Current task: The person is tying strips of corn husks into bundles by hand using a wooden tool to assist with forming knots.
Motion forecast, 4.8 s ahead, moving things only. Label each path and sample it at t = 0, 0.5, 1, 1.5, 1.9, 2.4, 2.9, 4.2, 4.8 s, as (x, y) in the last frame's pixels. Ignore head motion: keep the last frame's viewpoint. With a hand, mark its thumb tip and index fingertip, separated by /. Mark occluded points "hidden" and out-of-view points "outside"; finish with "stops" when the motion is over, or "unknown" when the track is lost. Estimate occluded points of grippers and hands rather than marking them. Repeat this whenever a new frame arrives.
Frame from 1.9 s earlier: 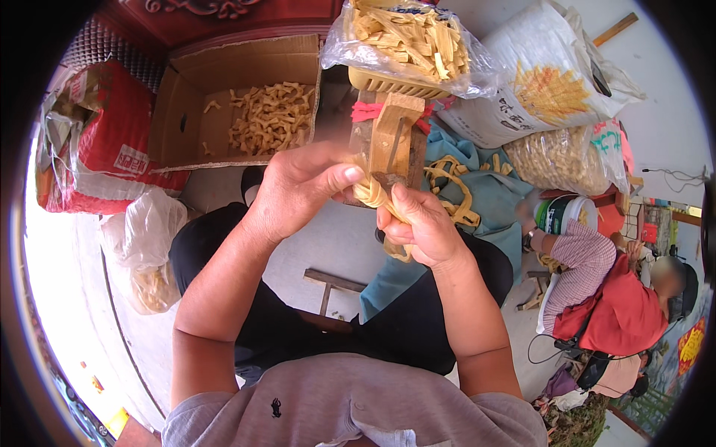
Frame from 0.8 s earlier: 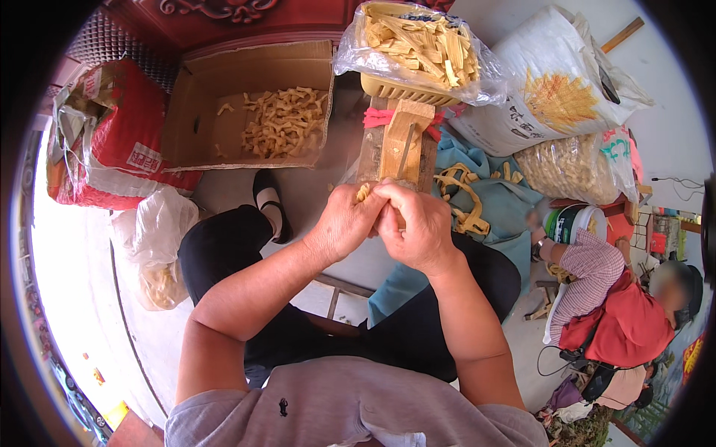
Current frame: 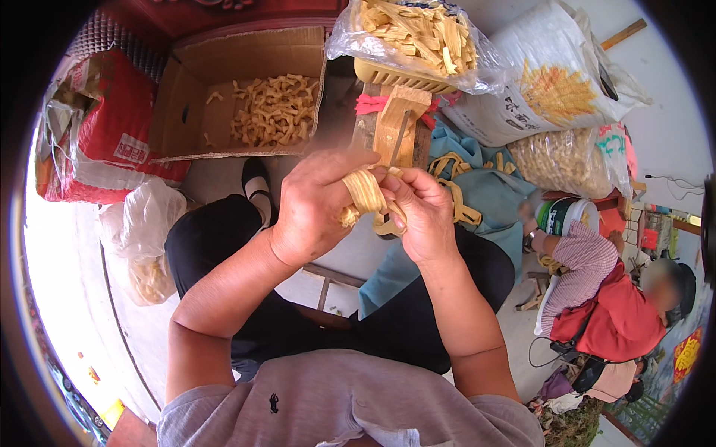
long pale yellow husk strip: (367, 192) (378, 213) (378, 207) (400, 147) (381, 186) (384, 222) (372, 197) (400, 159) (378, 187)
bunch of knotted husk pieces: (349, 217) (338, 205) (328, 197) (355, 156) (355, 197) (360, 239) (351, 204) (354, 168) (348, 203)
left hand: (374, 199)/(380, 175) (360, 200)/(369, 194) (372, 195)/(366, 186) (381, 142)/(381, 144) (375, 183)/(381, 180) (375, 231)/(387, 212) (356, 205)/(372, 188) (375, 150)/(375, 148) (371, 179)/(375, 179)
right hand: (390, 181)/(382, 186) (385, 191)/(375, 219) (385, 193)/(381, 223) (414, 149)/(425, 150) (384, 188)/(380, 173) (377, 212)/(372, 210) (385, 192)/(377, 195) (413, 155)/(425, 157) (379, 187)/(380, 172)

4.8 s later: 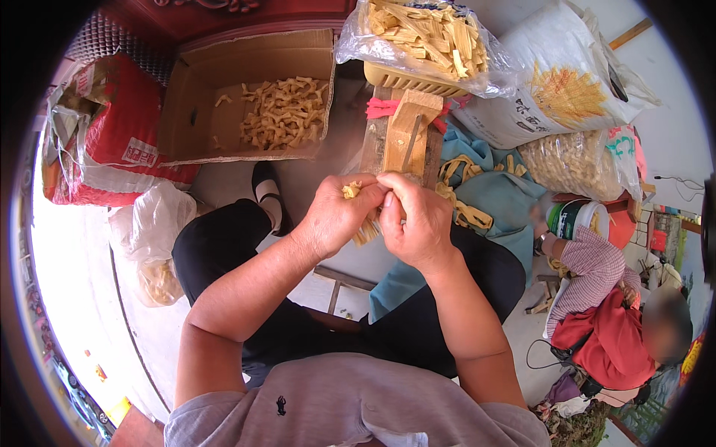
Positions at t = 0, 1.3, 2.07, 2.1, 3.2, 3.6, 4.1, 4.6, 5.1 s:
long pale yellow husk strip: (386, 192) (372, 205) (377, 205) (381, 202) (380, 214) (381, 218) (372, 197) (368, 208) (384, 201)
bunch of knotted husk pieces: (357, 208) (362, 233) (333, 207) (335, 206) hidden hidden hidden hidden hidden
left hand: (379, 184)/(383, 183) (356, 222)/(366, 209) (370, 198)/(367, 186) (370, 193)/(368, 182) (392, 226)/(397, 228) (370, 244)/(394, 210) (365, 203)/(367, 189) (344, 174)/(356, 175) (368, 193)/(365, 189)
right hand: (387, 192)/(388, 178) (371, 212)/(378, 219) (391, 200)/(392, 210) (395, 197)/(399, 204) (371, 221)/(384, 213) (376, 212)/(375, 216) (386, 189)/(381, 192) (397, 195)/(379, 235) (402, 195)/(402, 206)

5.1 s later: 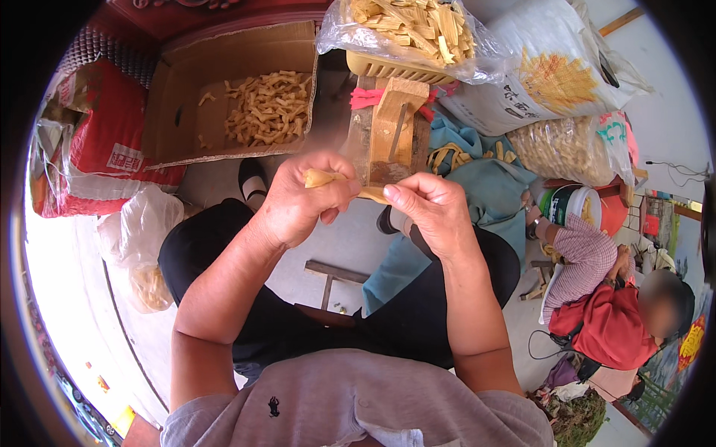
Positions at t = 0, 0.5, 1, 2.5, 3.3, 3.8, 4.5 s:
long pale yellow husk strip: (373, 193) (407, 145) (384, 181) (359, 203) (384, 176) (409, 150) (369, 227)
bunch of knotted husk pieces: hidden (327, 142) (311, 176) (344, 230) (321, 178) (329, 154) (341, 242)
left hand: (355, 186)/(352, 182) (356, 137)/(352, 142) (346, 164)/(357, 152) (340, 213)/(350, 203) (362, 169)/(356, 165) (352, 144)/(362, 125) (370, 258)/(383, 221)
right hand: (390, 187)/(392, 198) (407, 150)/(423, 154) (369, 187)/(385, 183) (354, 199)/(355, 211) (401, 171)/(407, 175) (405, 151)/(417, 153) (370, 203)/(368, 207)

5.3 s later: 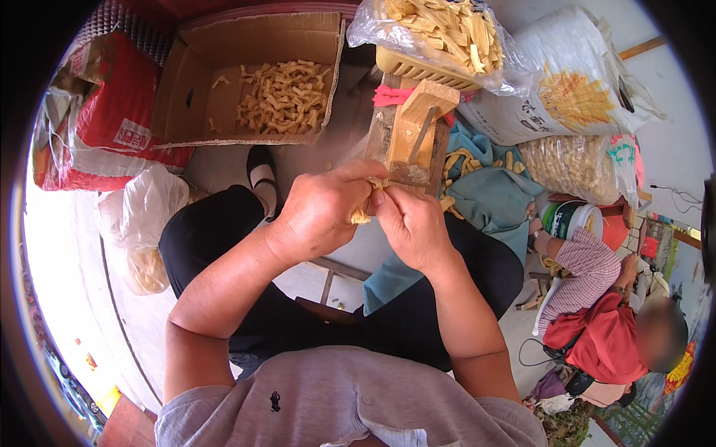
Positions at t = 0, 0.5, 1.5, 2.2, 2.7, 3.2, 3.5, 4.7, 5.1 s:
long pale yellow husk strip: (376, 188) (375, 185) (403, 171) (393, 270) (371, 211) (372, 195) (369, 196) (409, 172) (438, 158)
bunch of knotted husk pieces: (359, 217) (314, 185) (353, 171) (349, 288) (354, 241) (361, 222) (294, 189) (354, 183) (360, 162)
left hand: (359, 203)/(372, 197) (371, 181)/(367, 171) (388, 152)/(385, 158) (405, 308)/(404, 310) (378, 215)/(383, 194) (362, 212)/(368, 205) (330, 163)/(340, 165) (388, 166)/(384, 160) (384, 148)/(385, 138)
right hand: (372, 196)/(378, 206) (399, 187)/(384, 217) (412, 174)/(421, 166) (425, 190)/(424, 198) (384, 195)/(378, 197) (374, 200)/(380, 214) (414, 190)/(397, 224) (425, 171)/(432, 178) (428, 154)/(438, 157)

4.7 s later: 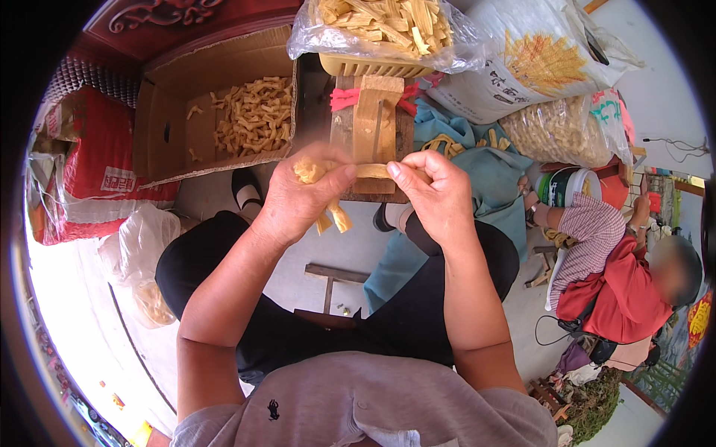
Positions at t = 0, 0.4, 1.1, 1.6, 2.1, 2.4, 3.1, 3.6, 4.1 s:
long pale yellow husk strip: (374, 171) (404, 151) (352, 242) (333, 200) (352, 222) (374, 201) (348, 178) (367, 198) (355, 255)
bunch of knotted husk pieces: (320, 192) (327, 169) (324, 261) (317, 222) (319, 232) (241, 244) (307, 223) (310, 219) (319, 285)
left hand: (350, 169)/(346, 164) (347, 151)/(348, 141) (368, 273)/(372, 242) (333, 211)/(342, 187) (338, 219)/(345, 212) (278, 223)/(289, 223) (339, 206)/(340, 175) (339, 202)/(344, 196) (359, 286)/(371, 268)
right hand: (389, 167)/(399, 172) (393, 148)/(405, 150) (361, 193)/(366, 205) (356, 189)/(347, 194) (346, 203)/(352, 216) (391, 176)/(375, 206) (366, 186)/(351, 178) (363, 199)/(362, 195) (362, 200)/(367, 216)

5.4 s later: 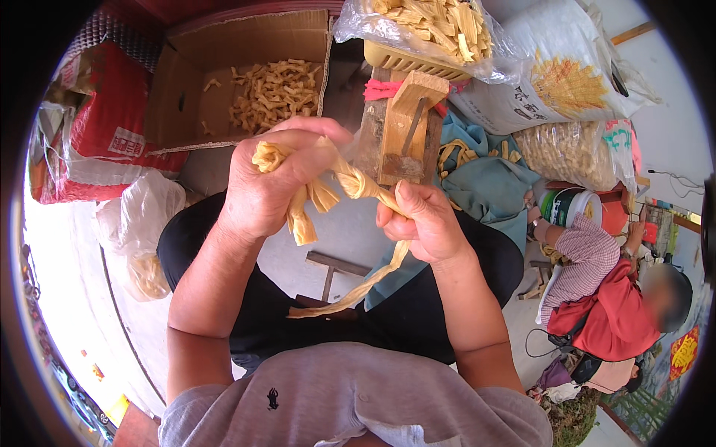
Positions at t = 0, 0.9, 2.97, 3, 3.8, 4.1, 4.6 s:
long pale yellow husk strip: (378, 194) (404, 158) (369, 214) (366, 206) (372, 193) (365, 207) (445, 155)
bunch of knotted husk pieces: (290, 187) (342, 162) hidden hidden hidden hidden hidden
left hand: (327, 153)/(333, 154) (378, 146)/(373, 136) (371, 222)/(369, 199) (373, 211)/(371, 187) (338, 164)/(344, 155) (358, 194)/(355, 185) (406, 254)/(402, 227)
right hand: (404, 182)/(385, 225) (421, 156)/(428, 155) (370, 203)/(361, 201) (380, 190)/(371, 189) (396, 183)/(375, 226) (379, 194)/(375, 229) (446, 179)/(418, 187)

